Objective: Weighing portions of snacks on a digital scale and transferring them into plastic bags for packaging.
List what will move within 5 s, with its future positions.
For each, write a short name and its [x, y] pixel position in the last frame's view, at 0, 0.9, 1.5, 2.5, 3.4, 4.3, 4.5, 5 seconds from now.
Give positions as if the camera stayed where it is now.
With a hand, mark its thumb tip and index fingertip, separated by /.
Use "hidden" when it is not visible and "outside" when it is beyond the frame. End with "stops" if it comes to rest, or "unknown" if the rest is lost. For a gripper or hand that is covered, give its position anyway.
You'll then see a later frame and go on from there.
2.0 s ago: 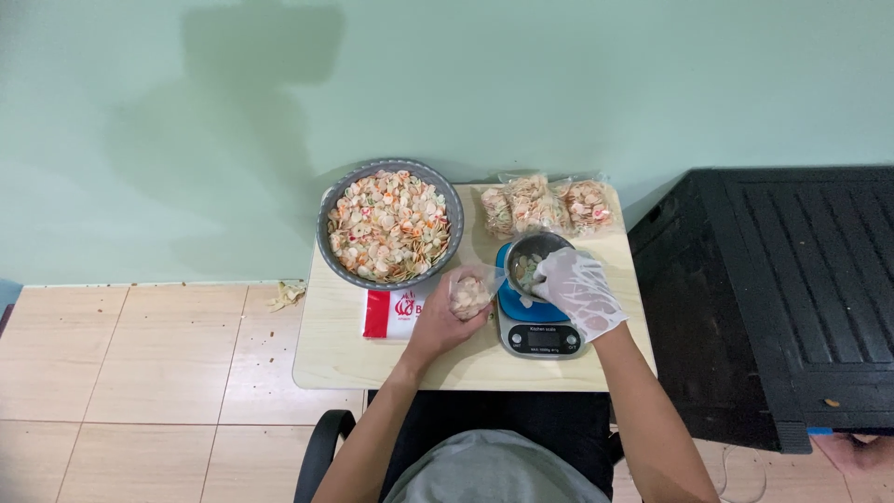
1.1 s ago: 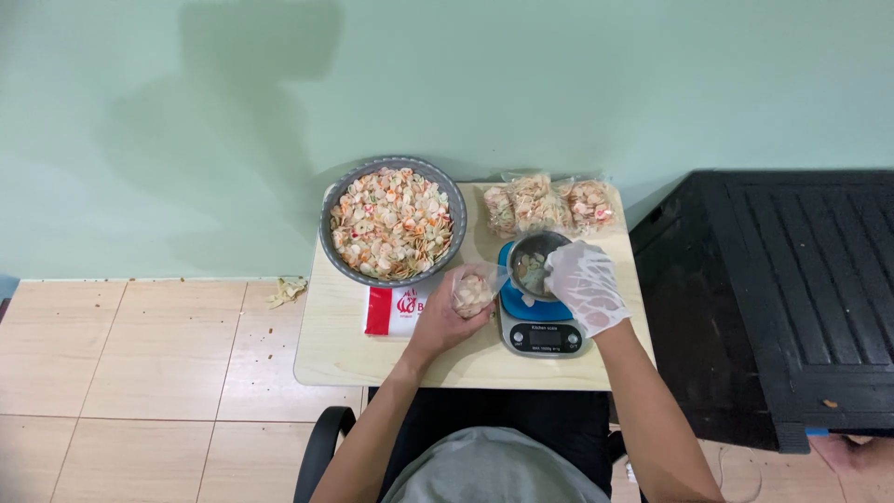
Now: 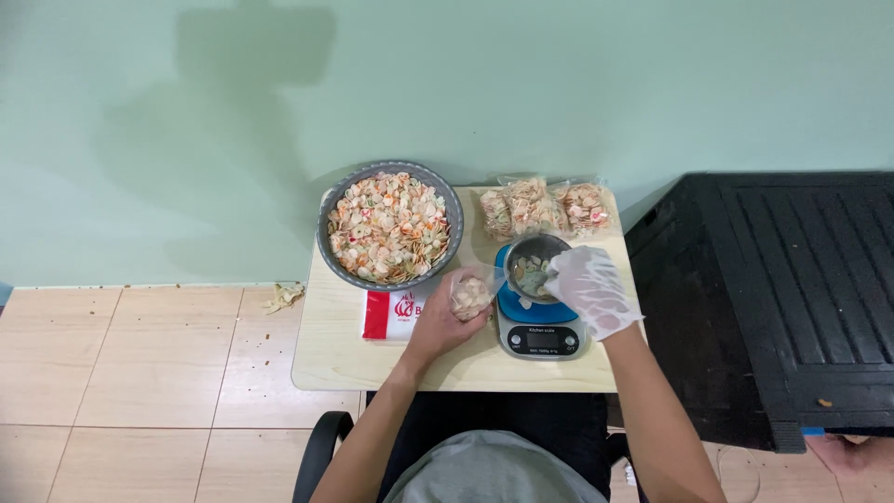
right hand: [549, 276]/[548, 275] [521, 248]/[511, 240] [527, 273]/[525, 268] [539, 283]/[541, 277] [528, 265]/[530, 255] [509, 246]/[502, 238] [515, 266]/[518, 255] [524, 272]/[524, 263]

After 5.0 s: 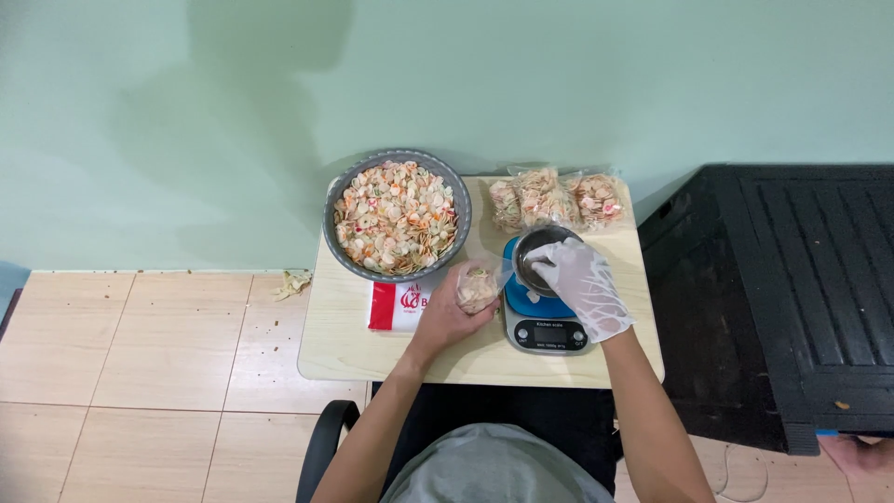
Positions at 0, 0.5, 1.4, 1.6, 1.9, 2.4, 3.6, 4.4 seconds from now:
right hand: [533, 266]/[533, 258] [528, 239]/[525, 232] [502, 263]/[500, 243] [555, 252]/[561, 242] [542, 262]/[551, 247] [490, 270]/[485, 262] [502, 257]/[496, 253] [533, 256]/[528, 245]

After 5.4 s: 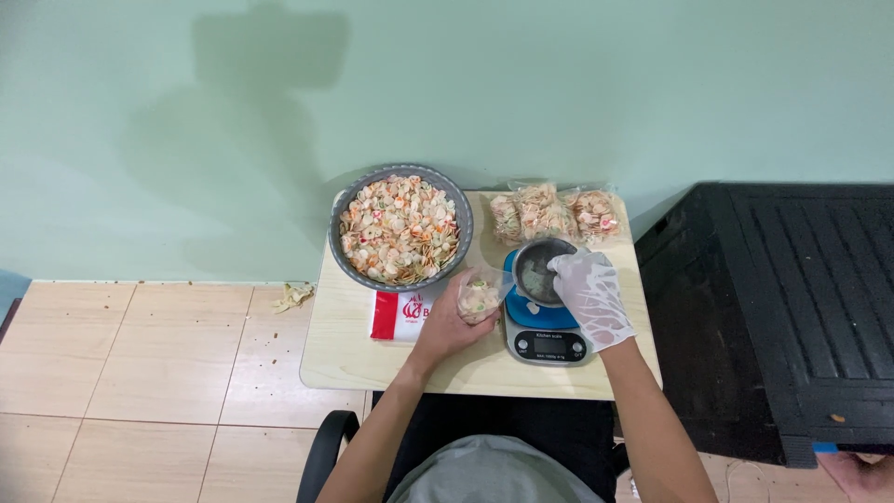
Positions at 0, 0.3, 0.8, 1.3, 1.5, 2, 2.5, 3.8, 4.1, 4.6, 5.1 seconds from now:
clear plastic bag of snacks: [479, 296] [479, 296] [476, 297] [466, 282] [482, 275] [487, 261] [495, 250] [488, 273] [491, 275] [487, 279] [483, 256]
left hand: [501, 320]/[475, 267] [501, 320]/[475, 266] [500, 318]/[475, 265] [482, 301]/[464, 246] [498, 304]/[471, 239] [508, 288]/[488, 253] [513, 284]/[510, 255] [485, 276]/[490, 251] [484, 266]/[490, 247] [472, 256]/[482, 243] [491, 285]/[472, 232]
right hand: [552, 277]/[556, 268] [536, 268]/[536, 258] [543, 295]/[529, 283] [529, 334]/[521, 311] [473, 302]/[488, 257] [484, 253]/[493, 229] [489, 255]/[495, 228] [494, 250]/[489, 238] [490, 253]/[486, 234] [495, 257]/[488, 242] [487, 262]/[492, 230]

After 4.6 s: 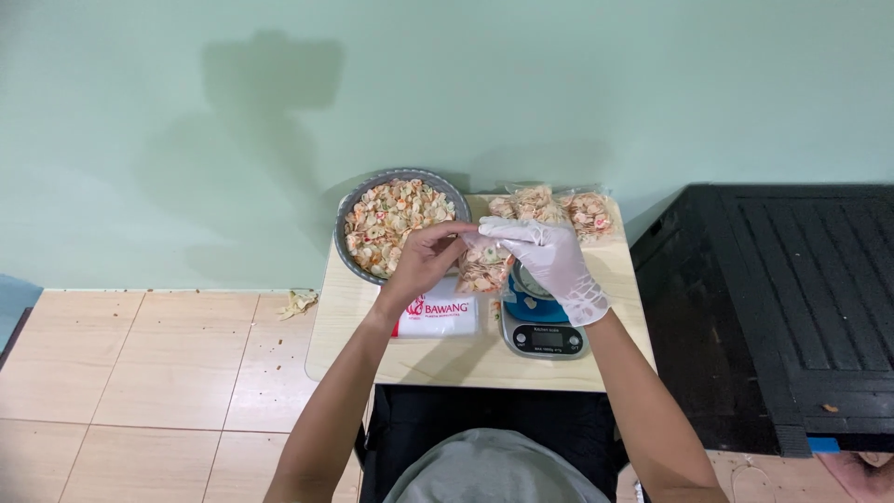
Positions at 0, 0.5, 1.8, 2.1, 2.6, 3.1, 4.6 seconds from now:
clear plastic bag of snacks: [485, 264] [480, 243] [485, 261] [486, 267] [488, 258] [487, 258] [577, 210]
left hand: [470, 244]/[480, 231] [489, 271]/[470, 221] [481, 267]/[482, 236] [480, 270]/[481, 248] [495, 291]/[485, 250] [493, 289]/[483, 254] [498, 310]/[498, 298]
right hand: [492, 242]/[485, 228] [484, 248]/[489, 218] [485, 258]/[489, 242] [518, 279]/[496, 224] [486, 254]/[483, 236] [484, 271]/[483, 236] [573, 199]/[578, 173]

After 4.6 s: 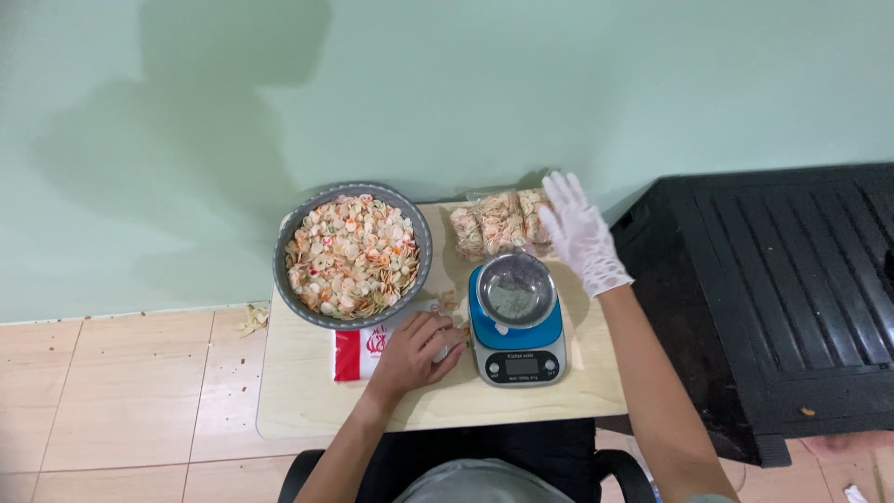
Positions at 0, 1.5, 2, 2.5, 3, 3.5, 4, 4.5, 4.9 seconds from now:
left hand: [464, 349]/[463, 335] [448, 347]/[443, 341] [429, 368]/[425, 349] [432, 368]/[421, 330] [539, 393]/[549, 368] [536, 401]/[546, 368] [533, 408]/[549, 369] [530, 402]/[550, 370] [445, 352]/[437, 354]
right hand: [540, 210]/[543, 180] [569, 319]/[575, 278] [567, 315]/[578, 283] [574, 328]/[584, 297] [567, 329]/[573, 304] stops

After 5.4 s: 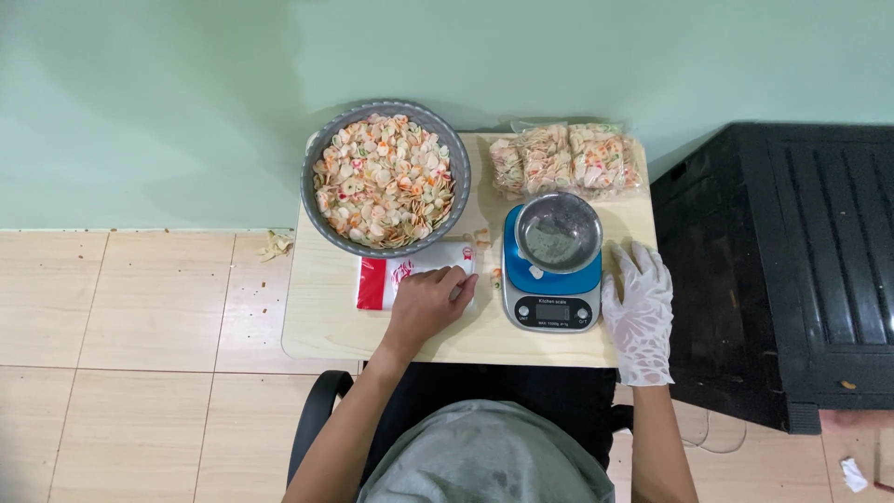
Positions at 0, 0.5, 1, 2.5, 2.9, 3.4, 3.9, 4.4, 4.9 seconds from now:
right hand: [606, 276]/[614, 249] [604, 276]/[613, 248] [606, 274]/[614, 250] [408, 208]/[410, 178] [378, 210]/[364, 191] [395, 220]/[394, 184] [404, 211]/[391, 187] [371, 216]/[372, 174] [392, 201]/[381, 181]

